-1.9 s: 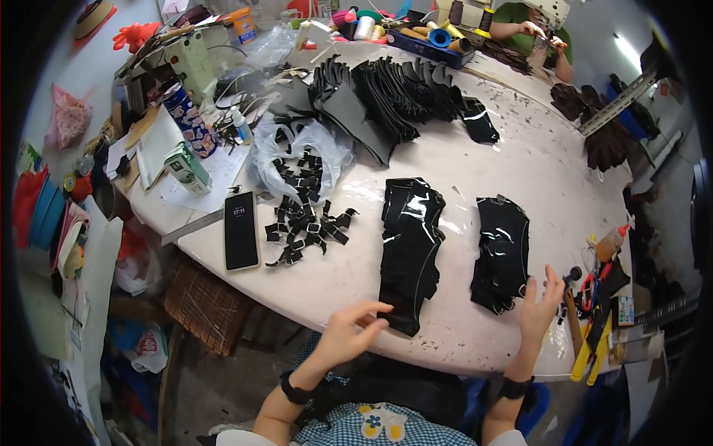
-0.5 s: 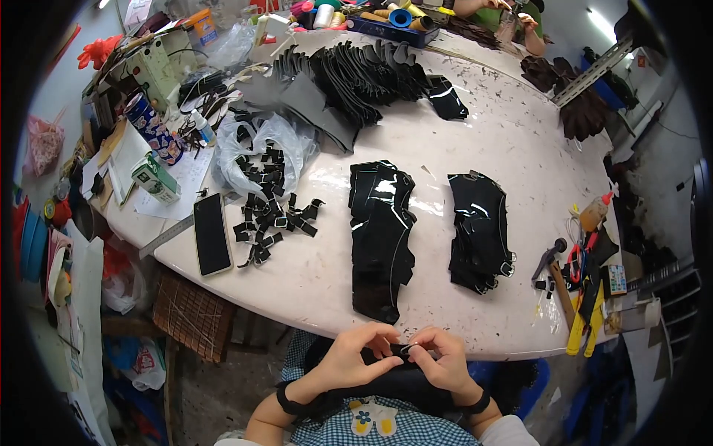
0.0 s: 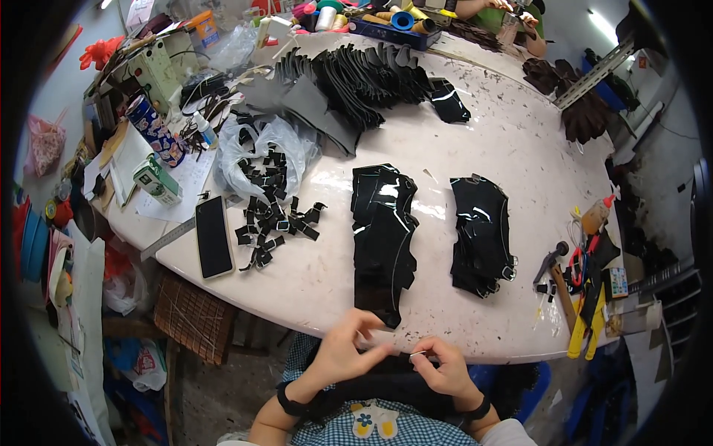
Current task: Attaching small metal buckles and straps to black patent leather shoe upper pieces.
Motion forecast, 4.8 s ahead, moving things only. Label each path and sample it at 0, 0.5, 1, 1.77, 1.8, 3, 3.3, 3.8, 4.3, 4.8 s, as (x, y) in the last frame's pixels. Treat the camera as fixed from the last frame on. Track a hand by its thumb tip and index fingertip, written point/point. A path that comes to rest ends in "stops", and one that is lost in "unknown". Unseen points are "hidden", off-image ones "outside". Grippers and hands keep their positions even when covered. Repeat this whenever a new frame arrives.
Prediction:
black patent leather upper piece: (381, 272) (380, 283) (390, 291) (387, 295) (386, 294) (482, 344) (402, 296) (396, 309) (383, 302) (387, 303)
small metal buckle with black strap: (410, 356) (423, 360) (417, 352) (419, 344) (419, 344) (419, 341) (416, 346) (411, 352) (411, 344) (415, 348)
left hand: (388, 345)/(376, 325) (370, 334)/(367, 324) (396, 354)/(399, 343) (401, 350)/(405, 338) (401, 350)/(404, 337) (406, 366)/(417, 349) (399, 353)/(404, 338) (399, 358)/(410, 333) (395, 334)/(398, 337) (397, 336)/(400, 334)
right hand: (414, 357)/(415, 353) (423, 360)/(424, 359) (415, 347)/(417, 347) (418, 341)/(423, 342) (418, 341)/(424, 342) (413, 357)/(424, 340) (409, 354)/(414, 341) (412, 350)/(417, 342) (411, 347)/(422, 340) (421, 345)/(426, 344)

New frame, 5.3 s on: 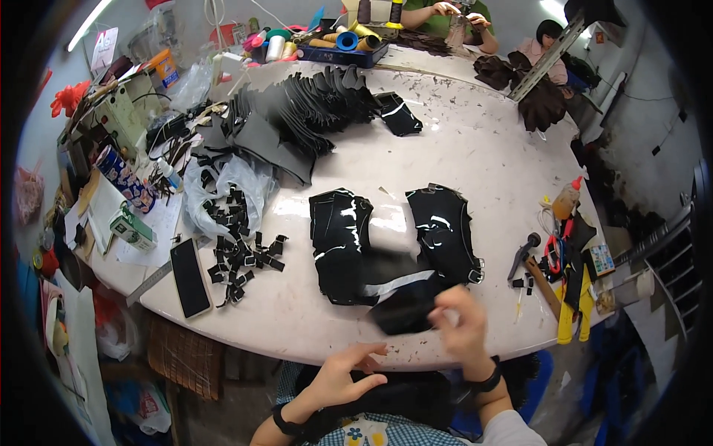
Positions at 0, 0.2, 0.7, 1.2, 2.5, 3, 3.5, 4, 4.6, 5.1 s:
black patent leather upper piece: (399, 290) (449, 237) stops
small metal buckle with black strap: hidden hidden hidden hidden (282, 241) (338, 299) (372, 342) (381, 356) (388, 356) (382, 357)
left hand: (386, 376)/(384, 349) (396, 397)/(404, 378) outside outside (280, 241)/(273, 233) (322, 292)/(332, 286) (365, 339)/(366, 318) (369, 359)/(377, 349) (379, 363)/(380, 354) (373, 362)/(372, 358)
right hand: (435, 307)/(440, 301) (476, 246)/(479, 243) (471, 239)/(474, 239) (469, 240)/(469, 241) (472, 241)/(472, 242) (483, 240)/(485, 240) (384, 348)/(377, 331) (390, 352)/(394, 349) (398, 351)/(396, 346) outside

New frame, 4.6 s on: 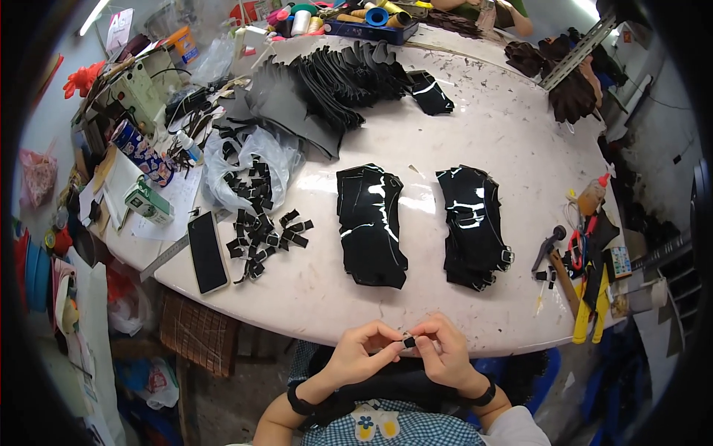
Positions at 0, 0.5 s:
right hand: (419, 336)/(417, 331) outside

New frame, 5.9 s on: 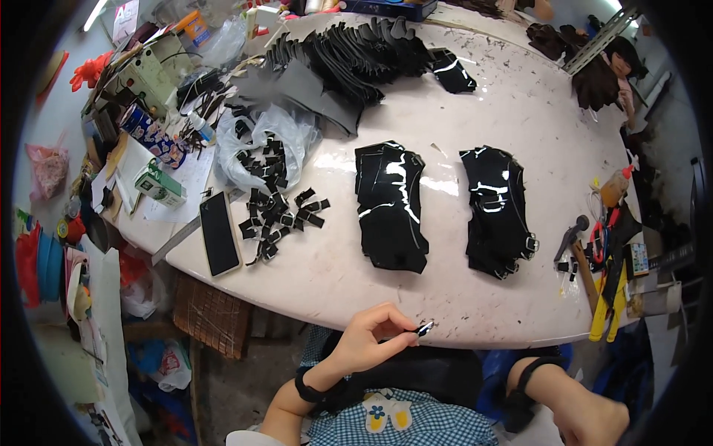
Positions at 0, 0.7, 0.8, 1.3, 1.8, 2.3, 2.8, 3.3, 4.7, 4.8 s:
black patent leather upper piece: (390, 209) (390, 209) (390, 209) (390, 209) (389, 208) (399, 251) (406, 272) (412, 272) (421, 272) (402, 287)
small metal buckle with black strap: (424, 329) (421, 330) (421, 330) (436, 329) (444, 326) (451, 335) (438, 336) (445, 321) (425, 340) (428, 338)
left hand: (411, 336)/(413, 328) (407, 340)/(407, 329) (408, 340)/(408, 329) (400, 294)/(392, 274) (389, 248)/(366, 237) (398, 282)/(384, 270) (414, 327)/(414, 309) (423, 329)/(423, 312) (420, 330)/(426, 320) (421, 333)/(426, 319)

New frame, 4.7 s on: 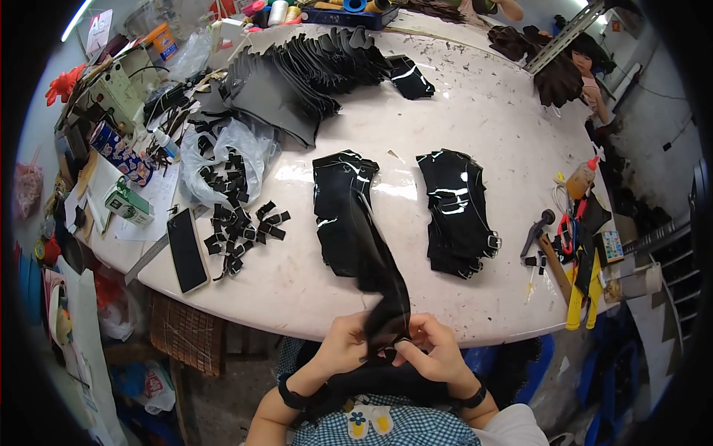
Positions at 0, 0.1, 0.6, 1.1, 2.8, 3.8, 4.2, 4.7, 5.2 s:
black patent leather upper piece: (384, 279) (367, 294) (380, 282) (370, 279) (459, 207) stops
black patent leather upper piece: (339, 212) (339, 212) (339, 212) (339, 212) (339, 212) (339, 212) (339, 212) (343, 216) (355, 236)
small metal buckle with black strap: (396, 346) (398, 343) (407, 333) (401, 332) hidden hidden hidden hidden hidden
small metal buckle with black strap: hidden hidden hidden hidden (286, 253) (383, 336) (396, 337) (409, 331) (410, 329)
left hand: (389, 336)/(395, 326) (390, 338)/(395, 325) (374, 334)/(390, 324) (387, 324)/(393, 326) (276, 252)/(275, 246) (373, 336)/(384, 324) (387, 339)/(393, 330) (338, 246)/(321, 227) (344, 268)/(331, 262)
right hand: (399, 343)/(401, 328) (398, 343)/(399, 330) (400, 338)/(405, 327) (402, 333)/(413, 324) (444, 302)/(447, 300) (394, 341)/(396, 344) (394, 341)/(394, 340) (411, 336)/(413, 338) (413, 332)/(414, 331)

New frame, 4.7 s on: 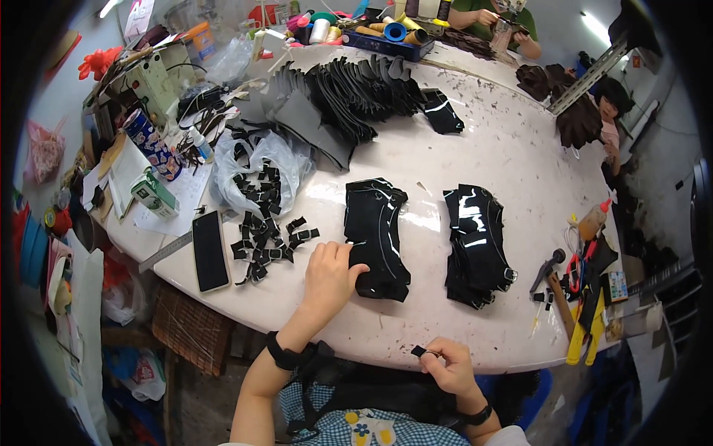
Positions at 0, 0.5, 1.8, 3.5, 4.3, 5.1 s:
black patent leather upper piece: (375, 240) (387, 260) (378, 294) (388, 307) (446, 352) (378, 330)
black patent leather upper piece: hidden hidden (347, 261) (383, 278) stops
small metal buckle with black strap: (421, 352) (423, 350) (401, 355) (411, 361) (410, 354) (400, 375)
left hand: (363, 267)/(349, 247) (368, 288)/(356, 281) (342, 317)/(327, 303) (402, 363)/(403, 348) (407, 380)/(417, 359) (394, 367)/(404, 353)
right hand: (423, 357)/(424, 359) (426, 353)/(426, 352) (408, 362)/(408, 359) (412, 362)/(416, 358) (410, 365)/(414, 352) (408, 366)/(409, 354)

